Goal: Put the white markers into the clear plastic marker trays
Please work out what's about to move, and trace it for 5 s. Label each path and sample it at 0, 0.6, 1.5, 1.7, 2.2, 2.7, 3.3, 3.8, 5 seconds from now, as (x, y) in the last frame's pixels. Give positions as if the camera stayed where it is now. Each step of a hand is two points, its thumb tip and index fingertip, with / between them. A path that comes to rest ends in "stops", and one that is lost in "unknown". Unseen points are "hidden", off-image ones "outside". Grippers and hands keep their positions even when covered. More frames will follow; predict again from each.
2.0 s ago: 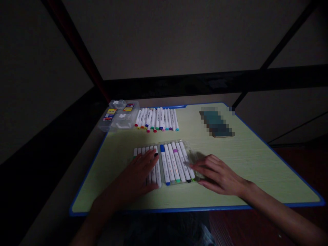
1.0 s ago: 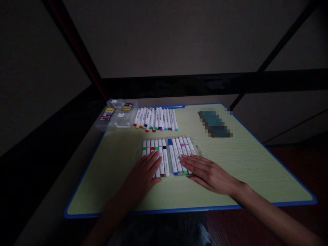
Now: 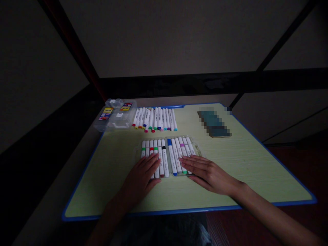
clear plastic hinged marker tray: (168, 156) (168, 156) (168, 156) (168, 156) (174, 157) (177, 158) stops
white marker with pink end: (147, 152) (147, 152) (147, 152) (147, 152) (147, 152) (147, 152) (157, 160) stops
white marker with blue cap: (172, 156) (172, 156) (172, 156) (172, 156) (179, 157) (182, 158) stops
left hand: (159, 178)/(162, 161) (158, 179)/(162, 166) (155, 175)/(160, 166) (144, 155)/(147, 149) (150, 150)/(152, 142) (154, 140)/(156, 143) (156, 140)/(156, 146) (156, 140)/(158, 143) (157, 141)/(157, 138)
right hand: (190, 178)/(179, 166) (191, 177)/(179, 166) (190, 178)/(180, 167) (191, 177)/(180, 166) (198, 180)/(187, 166) (191, 170)/(185, 160) (169, 183)/(159, 180) (167, 183)/(159, 180) (195, 133)/(189, 136)

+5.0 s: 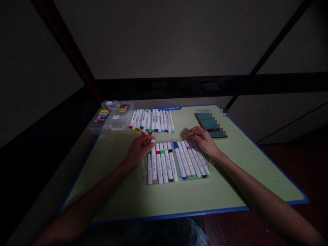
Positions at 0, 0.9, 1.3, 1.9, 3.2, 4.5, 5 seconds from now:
white marker with pink end: (154, 162) (170, 162) stops
left hand: (154, 144)/(155, 141) (166, 144)/(168, 143) (165, 141)/(166, 139) (179, 140)/(183, 141) (181, 141)/(183, 141) stops
right hand: (192, 135)/(186, 138) (190, 136)/(185, 138) (190, 134)/(185, 138) (192, 139)/(187, 140) (189, 141)/(187, 142) stops

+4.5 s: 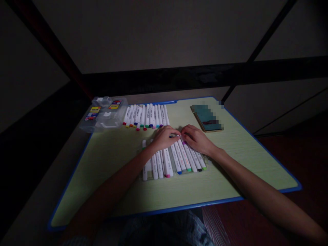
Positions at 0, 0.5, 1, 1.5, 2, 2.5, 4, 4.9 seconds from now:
white marker with purple band: (189, 154) (189, 154) (188, 153) (189, 152) (189, 152) (177, 147) (148, 160) (148, 160)
left hand: (178, 137)/(180, 136) (177, 136)/(181, 135) (177, 134)/(181, 134) (181, 136)/(183, 133) (185, 136)/(183, 131) (172, 124)/(172, 122) (148, 140)/(150, 141) (148, 141)/(149, 141)
right hand: (184, 135)/(182, 138) (185, 135)/(183, 137) (183, 136)/(183, 135) (184, 135)/(183, 134) (187, 133)/(184, 134) (190, 133)/(185, 130) (190, 129)/(187, 130) (157, 200)/(158, 190)

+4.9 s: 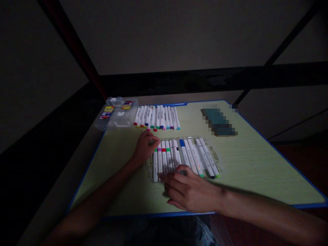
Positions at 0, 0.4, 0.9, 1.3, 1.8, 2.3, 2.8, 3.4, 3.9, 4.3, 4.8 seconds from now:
white marker with purple band: (160, 160) (160, 160) (160, 161) (160, 161) (160, 160) (160, 169) stops
left hand: (158, 141)/(159, 142) (158, 142)/(159, 142) (158, 143)/(159, 142) (159, 143)/(159, 143) (159, 143)/(159, 143) (159, 143)/(159, 142) (158, 142)/(159, 142) (157, 142)/(158, 141) (169, 136)/(174, 136) (170, 139)/(173, 139) (170, 139)/(173, 140)
right hand: (168, 201)/(169, 192) (168, 200)/(169, 192) (167, 198)/(168, 191) (167, 197)/(168, 192) (169, 194)/(169, 191) (179, 200)/(177, 198) (178, 187)/(185, 190) (195, 150)/(191, 151) (187, 138)/(183, 141) stops

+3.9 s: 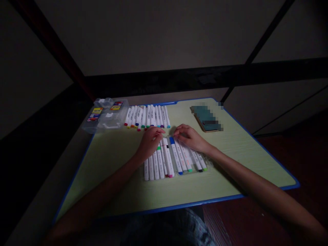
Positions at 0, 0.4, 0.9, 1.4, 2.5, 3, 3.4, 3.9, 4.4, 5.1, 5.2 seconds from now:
white marker with blue cap: (176, 156) (176, 156) (176, 155) (177, 154) (191, 145) (190, 151) stops
left hand: (160, 135)/(164, 135) (161, 138)/(164, 138) (161, 138)/(164, 139) (161, 139)/(164, 139) (161, 139)/(164, 139) (161, 139)/(164, 140) (161, 139)/(164, 140) (189, 169)/(191, 156) (195, 195)/(196, 165) stops
right hand: (176, 136)/(173, 139) (176, 138)/(171, 138) (175, 138)/(172, 138) (175, 135)/(175, 136) (188, 127)/(189, 125) (184, 133)/(187, 132) (183, 135)/(184, 135) (183, 137)/(183, 137) stops

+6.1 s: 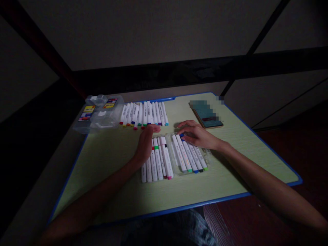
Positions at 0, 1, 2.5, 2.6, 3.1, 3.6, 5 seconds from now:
white marker with mint green end: (183, 153) (184, 154) (185, 154) (185, 155) (187, 153) (185, 151) (175, 156)
left hand: (151, 126)/(159, 131) (154, 127)/(160, 134) (156, 128)/(161, 134) (156, 128)/(161, 134) (156, 128)/(161, 134) (156, 128)/(162, 134) (170, 165)/(177, 152)
right hand: (182, 138)/(177, 136) (182, 139)/(178, 138) (182, 137)/(178, 137) (183, 137)/(180, 137) (184, 135)/(185, 134) (184, 129)/(187, 129) (179, 135)/(169, 137)

